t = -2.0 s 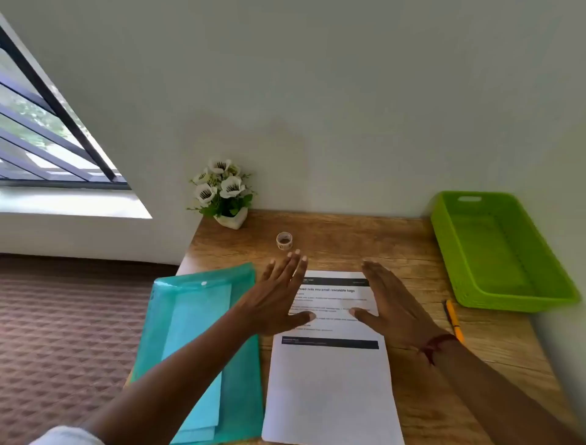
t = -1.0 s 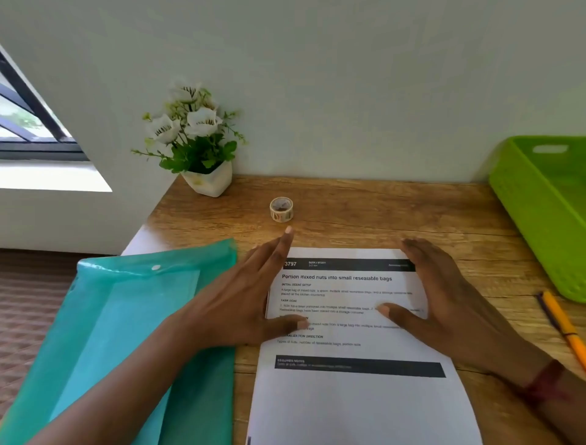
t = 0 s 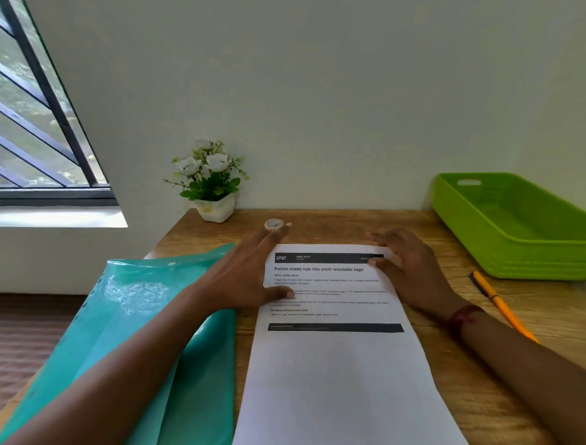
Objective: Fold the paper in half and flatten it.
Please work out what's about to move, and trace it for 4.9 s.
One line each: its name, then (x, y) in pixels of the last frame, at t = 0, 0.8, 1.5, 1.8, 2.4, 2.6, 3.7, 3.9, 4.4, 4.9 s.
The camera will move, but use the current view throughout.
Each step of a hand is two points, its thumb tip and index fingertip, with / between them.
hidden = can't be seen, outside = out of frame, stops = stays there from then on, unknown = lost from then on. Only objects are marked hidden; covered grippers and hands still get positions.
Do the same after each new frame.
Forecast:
white printed paper sheet: (337, 339) (335, 338) (336, 346) (338, 348) (332, 353) (329, 351) (352, 346) (349, 346) (350, 346) (352, 331)
left hand: (298, 291)/(290, 220) (282, 270)/(293, 258) (308, 306)/(311, 268) (307, 304)/(311, 266) (317, 305)/(309, 272) (312, 308)/(308, 274) (308, 299)/(304, 272) (306, 297)/(303, 263) (311, 297)/(304, 254) (303, 282)/(296, 243)
right hand: (372, 255)/(368, 234) (375, 280)/(369, 271) (354, 303)/(340, 261) (336, 306)/(327, 266) (329, 298)/(328, 265) (326, 301)/(325, 269) (360, 294)/(355, 266) (357, 295)/(352, 261) (358, 293)/(351, 252) (370, 268)/(365, 248)

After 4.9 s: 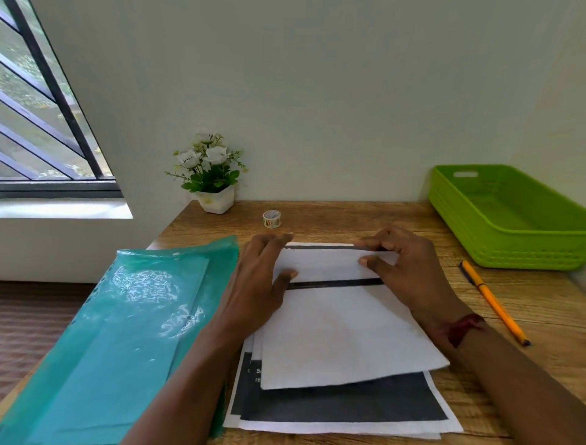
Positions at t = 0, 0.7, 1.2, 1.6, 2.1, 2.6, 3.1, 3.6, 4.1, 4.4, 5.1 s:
white printed paper sheet: (339, 314) (327, 310) (321, 313) (317, 314) (327, 309) (330, 311) (329, 307) (327, 299) (324, 289) (323, 290) (320, 296)
left hand: (297, 269)/(290, 232) (284, 283)/(293, 268) (318, 297)/(314, 264) (318, 299)/(311, 264) (301, 290)/(296, 263) (305, 297)/(296, 254) (306, 292)/(297, 248) (302, 287)/(297, 239) (292, 273)/(296, 264) (291, 290)/(297, 276) (322, 310)/(320, 270)
right hand: (360, 257)/(356, 238) (357, 285)/(351, 277) (326, 304)/(326, 267) (322, 309)/(323, 268) (354, 295)/(350, 262) (354, 290)/(348, 259) (354, 288)/(349, 254) (351, 285)/(350, 241) (358, 272)/(354, 264) (354, 290)/(349, 281) (315, 313)/(318, 271)

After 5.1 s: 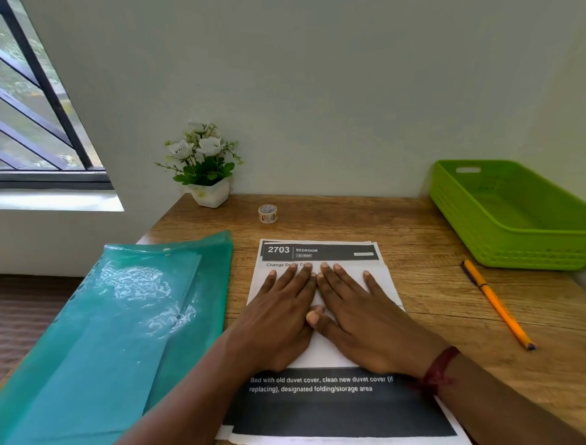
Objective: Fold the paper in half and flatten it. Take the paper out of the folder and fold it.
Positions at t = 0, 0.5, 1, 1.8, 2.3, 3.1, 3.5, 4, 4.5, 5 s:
white printed paper sheet: (317, 295) (324, 286) (324, 287) (275, 290) stops
teal plastic folder: (133, 330) (133, 330) (133, 330) (133, 330) (163, 331) (163, 329) (164, 325) (160, 325) stops
white envelope: (126, 330) (126, 330) (126, 330) (126, 330) (126, 330) (126, 330) (126, 330) (127, 326) (129, 292) (117, 255)
left hand: (319, 311)/(318, 269) (316, 306)/(305, 265) (309, 301)/(299, 262) (267, 248)/(265, 218) (115, 277)/(105, 263) (100, 271)/(97, 280) (99, 274)/(81, 265) (94, 271)/(79, 262) (103, 278)/(94, 262) (113, 284)/(124, 260)
right hand: (312, 315)/(315, 270) (338, 305)/(346, 262) (337, 307)/(347, 261) (286, 269)/(290, 221) (196, 257)/(197, 239) (193, 214)/(197, 208) (188, 234)/(193, 230) (187, 246)/(185, 244) (182, 220)/(187, 216) (189, 170)/(185, 168)

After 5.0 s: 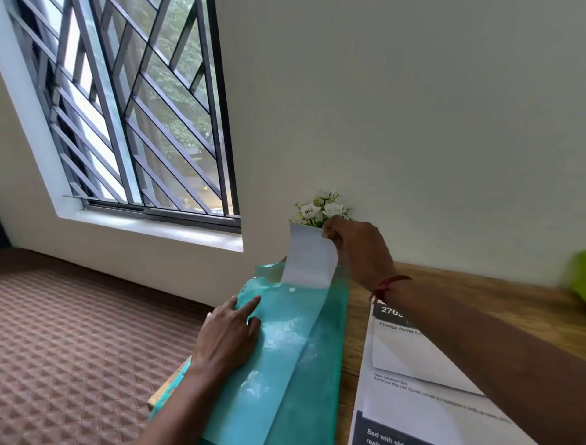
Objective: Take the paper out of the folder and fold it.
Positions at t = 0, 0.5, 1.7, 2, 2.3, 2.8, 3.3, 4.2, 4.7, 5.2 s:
teal plastic folder: (275, 362) (273, 360) (311, 334) stops
white envelope: (300, 294) (346, 226) (481, 314) (473, 308) (479, 311) (477, 300) (469, 303) (446, 308) (452, 319) (488, 310)
left hand: (253, 314)/(257, 295) (253, 311)/(258, 295) (470, 364)/(478, 275) (448, 350)/(475, 271) (431, 340)/(485, 285) (476, 354)/(492, 265) (471, 362)/(477, 269) (478, 377)/(489, 275) (480, 386)/(491, 273) (460, 354)/(459, 262)
right hand: (329, 231)/(326, 229) (380, 182)/(376, 181) (522, 326)/(520, 325) (511, 326)/(536, 299) (536, 331)/(515, 306) (541, 316)/(529, 308) (520, 325)/(510, 316) (489, 338)/(501, 330) (496, 340)/(500, 335) (525, 319)/(572, 304)

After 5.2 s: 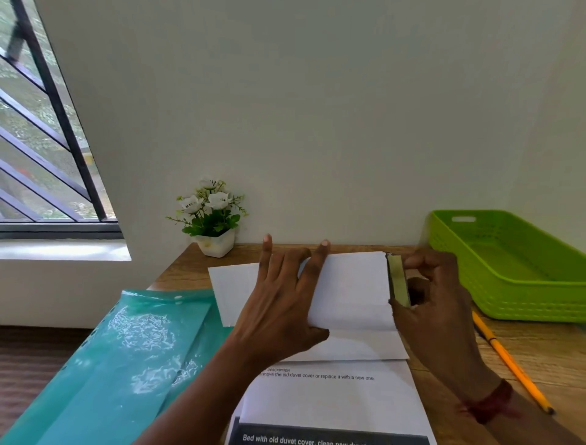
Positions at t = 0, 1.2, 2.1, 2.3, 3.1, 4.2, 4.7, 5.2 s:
white printed paper sheet: (346, 346) (323, 336) (399, 292) (399, 283) (388, 300) (384, 278) hidden hidden
white envelope: (311, 294) (264, 281) (252, 278) (252, 277) (259, 281) (298, 289) (311, 294) (335, 318)
left hand: (331, 329)/(320, 240) (265, 300)/(263, 257) (241, 297)/(243, 244) (243, 297)/(242, 244) (248, 310)/(253, 248) (301, 319)/(289, 254) (319, 325)/(306, 252) (328, 282)/(317, 260)
right hand: (374, 285)/(399, 266) (358, 316)/(358, 303) (426, 270)/(421, 275) (430, 264)/(424, 266) (408, 276)/(400, 280) (393, 276)/(395, 271) (377, 277)/(371, 280) (392, 253)/(406, 236)

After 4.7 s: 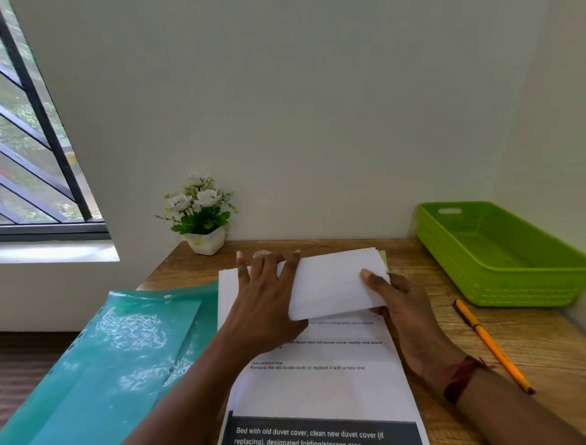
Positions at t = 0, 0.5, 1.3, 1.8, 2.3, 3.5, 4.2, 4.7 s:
white envelope: (302, 289) (326, 311) (308, 357) (317, 359) (319, 353) (302, 292) (319, 318) (321, 319)
left hand: (311, 319)/(297, 248) (319, 276)/(308, 255) (305, 281)/(301, 267) (310, 279)/(305, 276) (295, 270)/(288, 269) (256, 290)/(266, 287) (315, 334)/(314, 295) (314, 334)/(310, 296)
right hand: (366, 270)/(360, 273) (381, 246)/(394, 229) (326, 281)/(319, 273) (314, 278)/(318, 272) (326, 281)/(325, 276) (364, 310)/(331, 280) (320, 341)/(320, 302) (323, 336)/(332, 297)

